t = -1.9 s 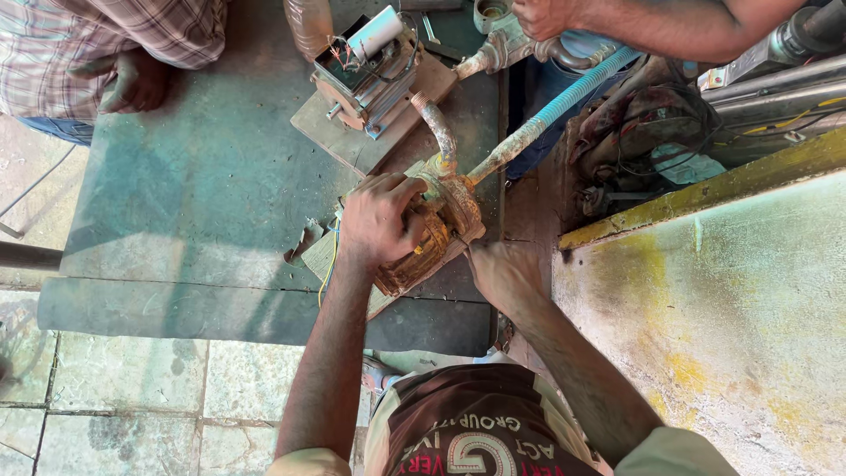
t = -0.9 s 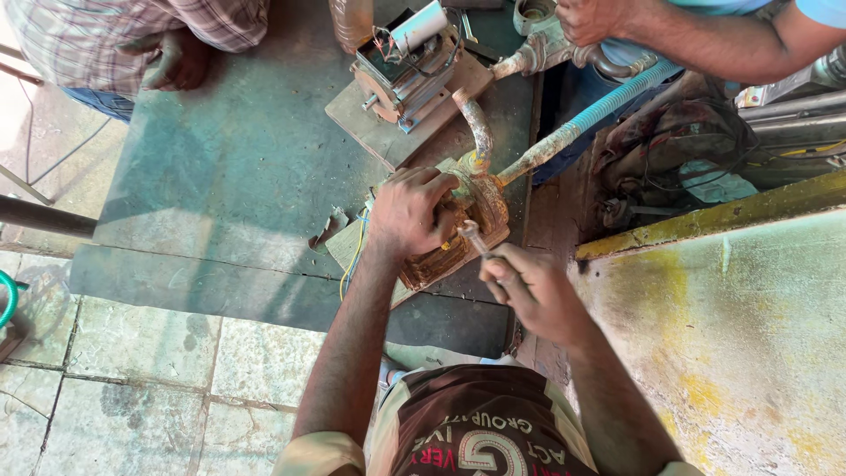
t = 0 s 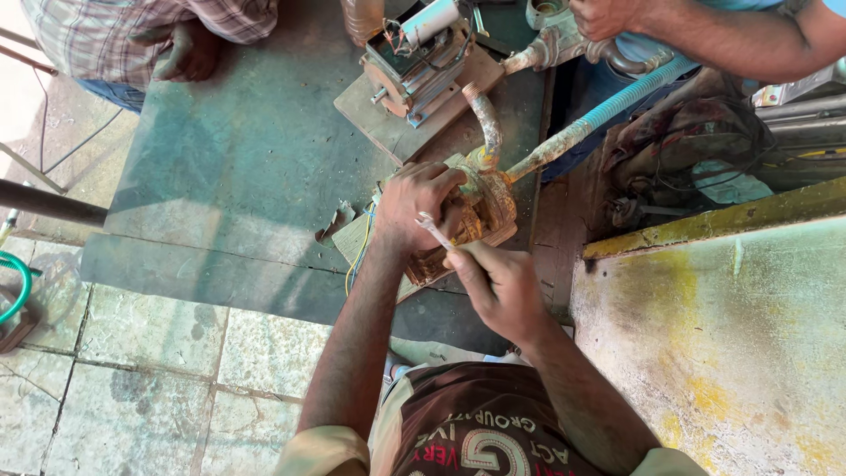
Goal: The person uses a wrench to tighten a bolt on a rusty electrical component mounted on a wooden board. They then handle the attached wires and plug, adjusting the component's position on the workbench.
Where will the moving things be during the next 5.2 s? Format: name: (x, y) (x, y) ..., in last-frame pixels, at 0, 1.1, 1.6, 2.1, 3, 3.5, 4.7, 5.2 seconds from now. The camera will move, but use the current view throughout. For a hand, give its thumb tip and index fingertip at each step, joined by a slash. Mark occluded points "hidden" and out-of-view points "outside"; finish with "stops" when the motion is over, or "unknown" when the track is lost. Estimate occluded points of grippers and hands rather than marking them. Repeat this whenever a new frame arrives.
small silver wrench: (446, 242) (484, 201) (524, 216) (497, 244) (492, 253) (490, 246) (487, 245) (496, 251)
right hand: (455, 254)/(453, 261) (484, 214)/(489, 219) (536, 230)/(535, 230) (498, 250)/(510, 257) (501, 270)/(511, 272) (501, 265)/(505, 267) (491, 264)/(500, 264) (498, 268)/(510, 266)

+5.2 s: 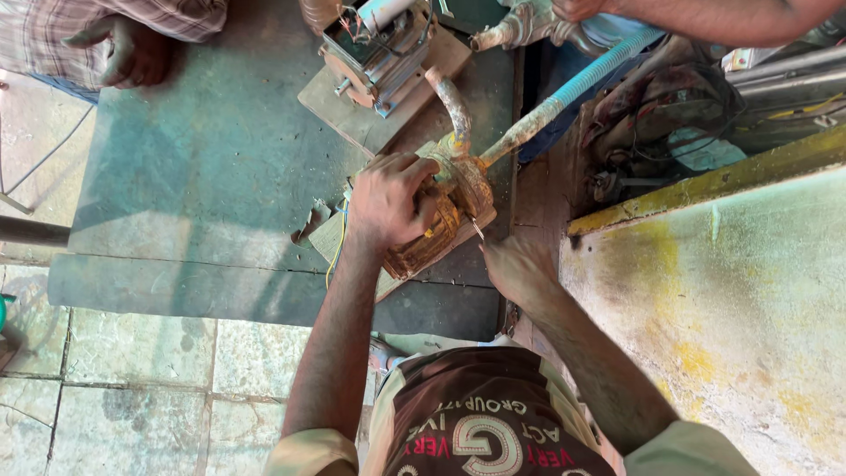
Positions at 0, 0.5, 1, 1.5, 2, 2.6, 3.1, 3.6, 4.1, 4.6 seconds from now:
small silver wrench: (481, 237) (470, 229) (474, 239) (472, 241) (463, 223) (468, 235) (469, 242) (473, 231) stops
right hand: (485, 254)/(496, 251) (485, 241)/(492, 251) (476, 244)/(491, 244) (476, 251)/(494, 255) (469, 247)/(477, 248) (471, 243)/(480, 238) (473, 250)/(484, 251) (476, 240)/(483, 237) (477, 249)/(487, 239) (481, 253)/(489, 248)

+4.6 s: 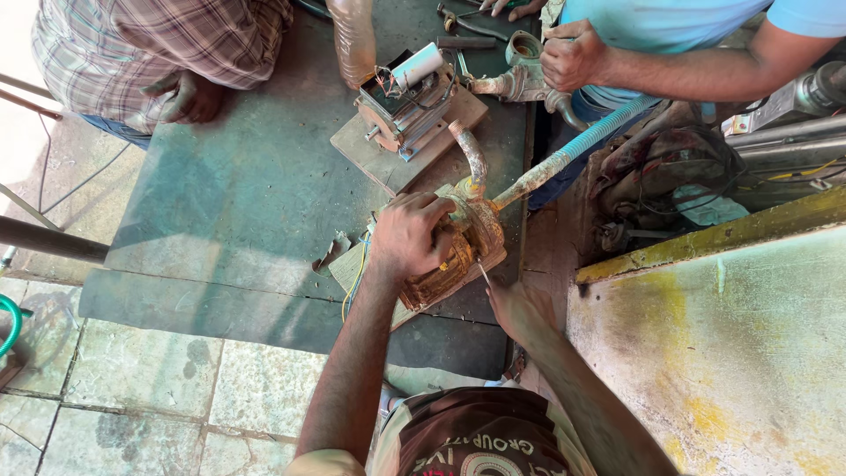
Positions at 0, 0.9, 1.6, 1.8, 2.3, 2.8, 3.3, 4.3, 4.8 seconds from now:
small silver wrench: (485, 275) (485, 268) (472, 274) (479, 282) (479, 264) (476, 272) (479, 275) (473, 260) (473, 262)
right hand: (491, 293)/(498, 289) (482, 277)/(490, 272) (476, 288)/(484, 293) (485, 298)/(492, 295) (487, 273)/(493, 267) (484, 290)/(485, 289) (483, 287)/(496, 293) (485, 279)/(489, 271) (475, 273)/(484, 272)

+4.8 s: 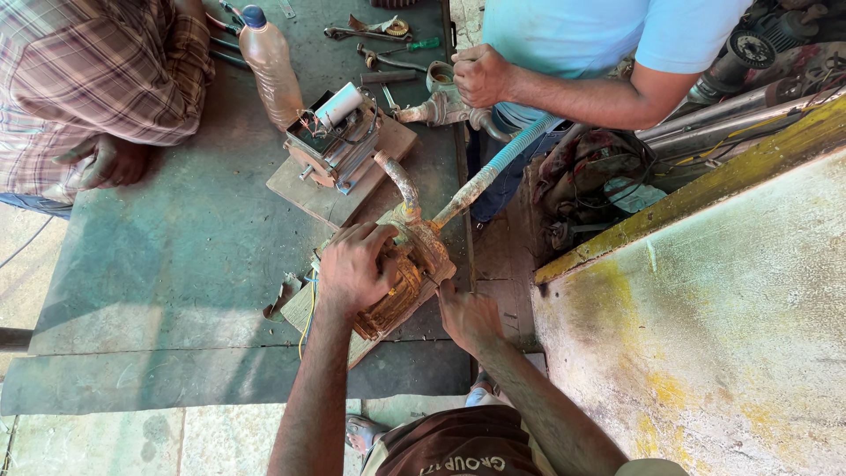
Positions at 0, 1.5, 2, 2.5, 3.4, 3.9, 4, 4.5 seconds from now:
small silver wrench: (438, 286) (436, 286) (441, 300) (467, 328) (471, 333) (471, 329) (467, 337) (452, 310)
right hand: (441, 296)/(449, 294) (428, 303)/(444, 286) (443, 317)/(448, 303) (462, 347)/(450, 311) (470, 349)/(452, 306) (471, 340)/(453, 310) (462, 342)/(446, 318) (457, 326)/(460, 320)

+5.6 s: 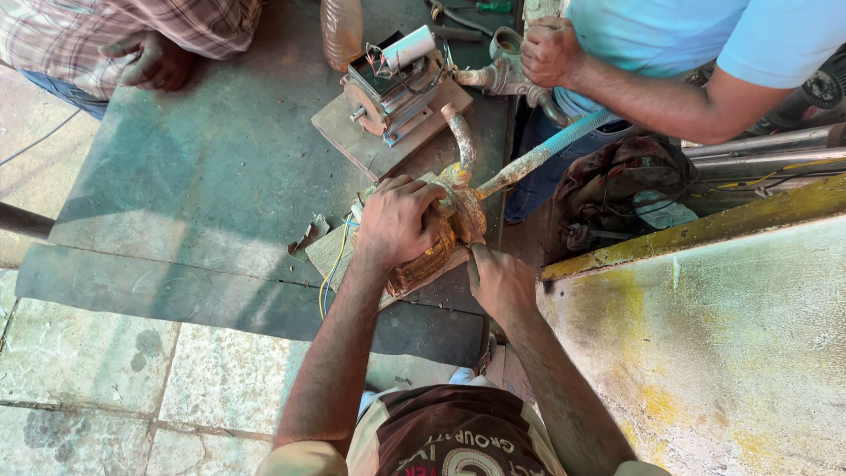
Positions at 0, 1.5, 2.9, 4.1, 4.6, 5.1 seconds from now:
small silver wrench: (471, 251) (467, 269) (478, 249) (470, 258) (471, 262) (468, 256)
right hand: (472, 261)/(477, 251) (468, 275)/(473, 254) (472, 272)/(480, 266) (465, 265)/(470, 248) (470, 269)/(477, 272) (468, 270)/(478, 265)

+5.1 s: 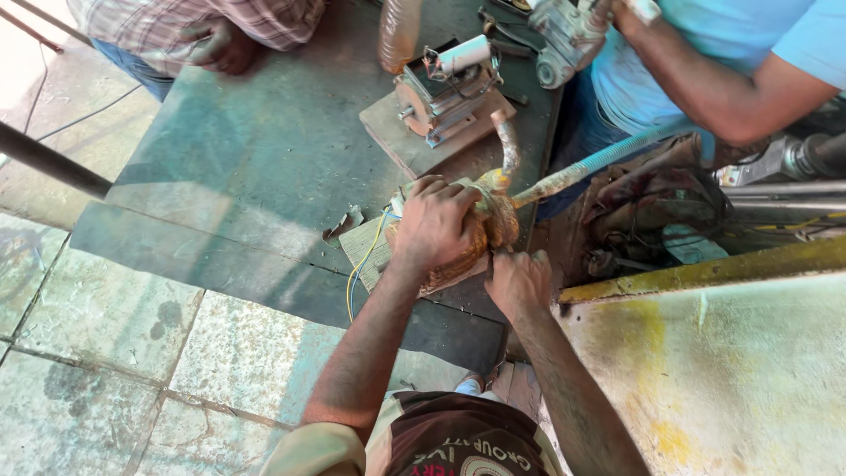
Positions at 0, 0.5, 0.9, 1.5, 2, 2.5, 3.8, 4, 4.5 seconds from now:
small silver wrench: (490, 260) (497, 273) (491, 273) (490, 261) (486, 260) hidden hidden hidden (509, 262)
right hand: (489, 275)/(499, 270) (494, 281)/(506, 281) (493, 273)/(501, 279) (486, 261)/(493, 267) stops

